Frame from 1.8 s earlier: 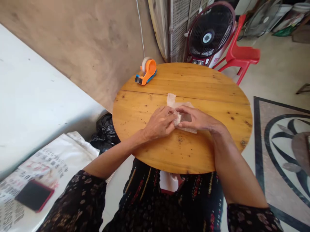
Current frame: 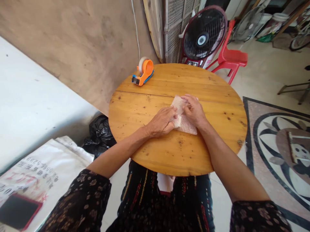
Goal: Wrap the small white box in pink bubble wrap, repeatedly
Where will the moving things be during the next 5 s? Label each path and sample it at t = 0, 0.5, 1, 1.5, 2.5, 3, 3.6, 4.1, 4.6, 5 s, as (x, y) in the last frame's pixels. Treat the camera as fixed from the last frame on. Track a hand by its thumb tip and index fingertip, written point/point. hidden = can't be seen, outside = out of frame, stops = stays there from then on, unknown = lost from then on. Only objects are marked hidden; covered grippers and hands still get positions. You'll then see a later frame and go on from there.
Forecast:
pink bubble wrap: (183, 117) (182, 117) (181, 117) (183, 116) (183, 118) (182, 117) (182, 115) (181, 115) (176, 111) (174, 108)
right hand: (183, 106)/(179, 98) (182, 107)/(180, 109) (179, 108)/(177, 104) (184, 105)/(186, 97) (180, 103)/(179, 96) (179, 100)/(179, 96) (193, 121)/(195, 121) (190, 119)/(193, 123) (182, 114)/(186, 116) (176, 116)/(181, 115)

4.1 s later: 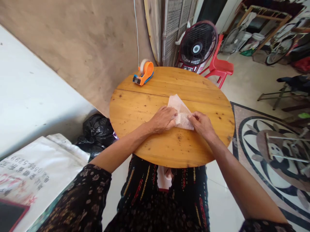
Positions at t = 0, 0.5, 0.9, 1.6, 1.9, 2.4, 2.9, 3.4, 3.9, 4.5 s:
pink bubble wrap: (181, 113) (177, 109) (175, 106) (175, 107) (175, 105) (174, 105) (175, 110) (176, 107) (177, 106) (178, 105)
left hand: (174, 121)/(176, 118) (176, 121)/(176, 118) (177, 120)/(177, 118) (172, 121)/(176, 115) (175, 121)/(179, 119) (175, 122)/(179, 117) (177, 116)/(172, 118) stops
right hand: (188, 116)/(190, 121) (182, 111)/(185, 114) (177, 113)/(181, 113) (177, 121)/(176, 108) (178, 121)/(177, 107) (177, 122)/(175, 104) (181, 122)/(176, 106) (185, 113)/(183, 108) (182, 100)/(185, 102) (184, 92)/(189, 97)

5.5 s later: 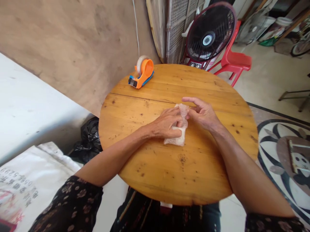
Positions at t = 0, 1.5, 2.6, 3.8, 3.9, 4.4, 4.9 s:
right hand: (185, 111)/(182, 100) (183, 111)/(181, 110) (190, 107)/(187, 101) (188, 104)/(188, 108) (189, 103)/(190, 108) stops

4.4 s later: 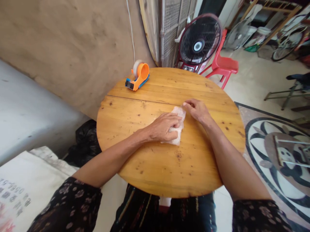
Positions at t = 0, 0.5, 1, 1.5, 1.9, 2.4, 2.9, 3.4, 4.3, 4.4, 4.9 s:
right hand: (184, 105)/(184, 105) (184, 105)/(184, 106) (186, 101)/(188, 97) (187, 99)/(189, 96) (181, 100)/(185, 98) (174, 92)/(177, 94) (176, 111)/(170, 102) (175, 110)/(171, 106) (180, 125)/(176, 125) (180, 123)/(175, 122) (184, 117)/(179, 117)

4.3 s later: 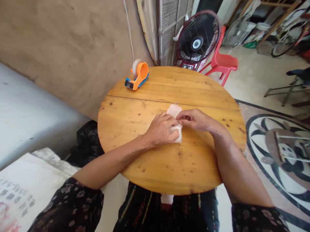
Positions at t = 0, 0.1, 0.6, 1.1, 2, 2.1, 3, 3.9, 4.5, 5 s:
pink bubble wrap: (176, 121) (176, 121) (175, 121) (173, 121) (172, 123) (173, 123) (170, 122) (169, 119) stops
small white box: (177, 133) (177, 133) (176, 133) (175, 135) (172, 134) (172, 134) (171, 133) (170, 127) stops
left hand: (175, 131)/(175, 128) (175, 131)/(175, 128) (174, 131)/(175, 129) (175, 129)/(174, 128) (166, 122)/(175, 123) (168, 117)/(171, 119) (165, 119)/(163, 123) (160, 116)/(163, 116) (165, 115)/(165, 118) (164, 114)/(164, 117)
right hand: (180, 123)/(176, 123) (181, 121)/(176, 120) (185, 115)/(179, 115) (178, 141)/(173, 130) (176, 140)/(171, 131) (176, 140)/(172, 131) (176, 139)/(173, 130) (171, 125)/(171, 126) (170, 127)/(172, 129) (170, 126)/(172, 129)

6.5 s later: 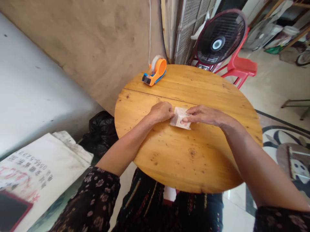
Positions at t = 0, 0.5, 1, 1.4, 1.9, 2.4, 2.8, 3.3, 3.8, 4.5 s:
pink bubble wrap: (180, 118) (181, 117) (181, 125) stops
left hand: (171, 114)/(171, 117) (176, 112)/(176, 111) (183, 120)/(179, 118) (183, 120)/(178, 119) (182, 121)/(179, 119) (179, 123)/(178, 119) stops
right hand: (183, 121)/(187, 123) (184, 114)/(186, 117) (185, 123)/(184, 126) (193, 111)/(188, 107) (187, 115)/(179, 115) (182, 111)/(179, 108) (185, 110)/(183, 104) (186, 115)/(181, 109) (187, 118)/(178, 119) (193, 139)/(184, 131)

